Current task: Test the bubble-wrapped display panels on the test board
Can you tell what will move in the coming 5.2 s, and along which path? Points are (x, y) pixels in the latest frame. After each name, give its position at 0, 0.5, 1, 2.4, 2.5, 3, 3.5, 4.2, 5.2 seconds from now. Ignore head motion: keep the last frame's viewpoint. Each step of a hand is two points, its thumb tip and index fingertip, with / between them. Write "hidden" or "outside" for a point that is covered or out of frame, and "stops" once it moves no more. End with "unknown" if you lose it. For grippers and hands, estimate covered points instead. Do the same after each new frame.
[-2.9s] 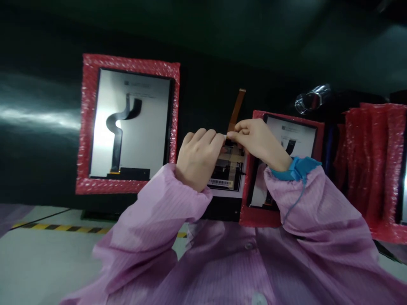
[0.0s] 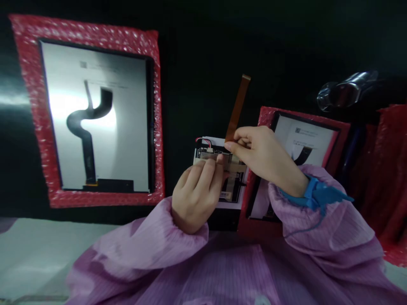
test board with orange ribbon cable: (220, 174) (221, 175) (223, 180) (241, 196) (241, 196) (240, 196) (235, 188) (228, 185) (230, 189)
left hand: (224, 171)/(222, 158) (225, 172)/(224, 157) (225, 171)/(227, 151) (237, 120)/(230, 77) (245, 108)/(230, 60) (289, 120)/(265, 124) (275, 155)/(260, 164) (263, 169)/(253, 171) (265, 173)/(256, 173)
right hand: (226, 143)/(234, 153) (225, 144)/(232, 152) (226, 143)/(233, 152) (303, 166)/(300, 145) (309, 165)/(295, 150) (281, 183)/(276, 166) (284, 182)/(280, 177) (279, 178)/(291, 174) (273, 182)/(286, 174)

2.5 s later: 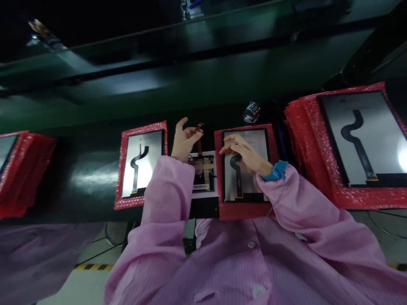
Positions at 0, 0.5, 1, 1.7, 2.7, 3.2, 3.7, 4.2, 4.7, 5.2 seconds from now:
left hand: (200, 133)/(190, 119) (193, 128)/(199, 134) (206, 145)/(206, 153) (215, 159)/(215, 164) (216, 160)/(217, 165) stops
right hand: (230, 146)/(225, 143) (222, 161)/(219, 154) (226, 161)/(222, 159) (223, 160)/(225, 154) (221, 164)/(224, 156) stops

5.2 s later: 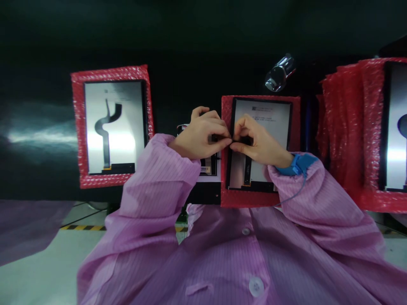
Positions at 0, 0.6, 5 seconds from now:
test board with orange ribbon cable: (206, 163) (197, 151) (197, 151)
display panel with black flex cable: (259, 145) (259, 145) (251, 142)
left hand: (229, 141)/(223, 145) (207, 158)/(214, 159) (228, 189)/(237, 167)
right hand: (231, 147)/(238, 136) (274, 144)/(278, 129) (249, 218)/(249, 207)

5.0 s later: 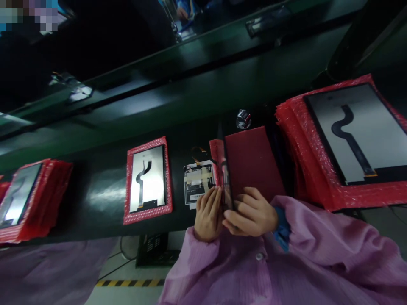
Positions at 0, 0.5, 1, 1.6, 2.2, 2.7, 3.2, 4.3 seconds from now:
display panel with black flex cable: (225, 168) (240, 170) stops
left hand: (222, 208)/(224, 188) (213, 195)/(218, 184) (213, 168)/(214, 168) (214, 164)/(217, 165) (212, 164)/(216, 166) (196, 177)/(181, 165) (216, 195)/(190, 181) (212, 195)/(186, 184)
right hand: (226, 223)/(225, 214) (268, 194)/(275, 177) (215, 169)/(217, 173) (212, 171)/(219, 172) (213, 170)/(221, 169) (225, 156)/(225, 158) unknown

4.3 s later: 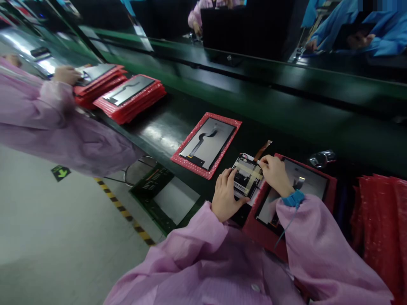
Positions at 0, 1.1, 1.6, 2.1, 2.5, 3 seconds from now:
test board with orange ribbon cable: (246, 177) (202, 140) (157, 124) (162, 122) (165, 120) (158, 117)
left hand: (247, 196)/(236, 170) (191, 147)/(189, 141) (150, 132)/(142, 129) unknown

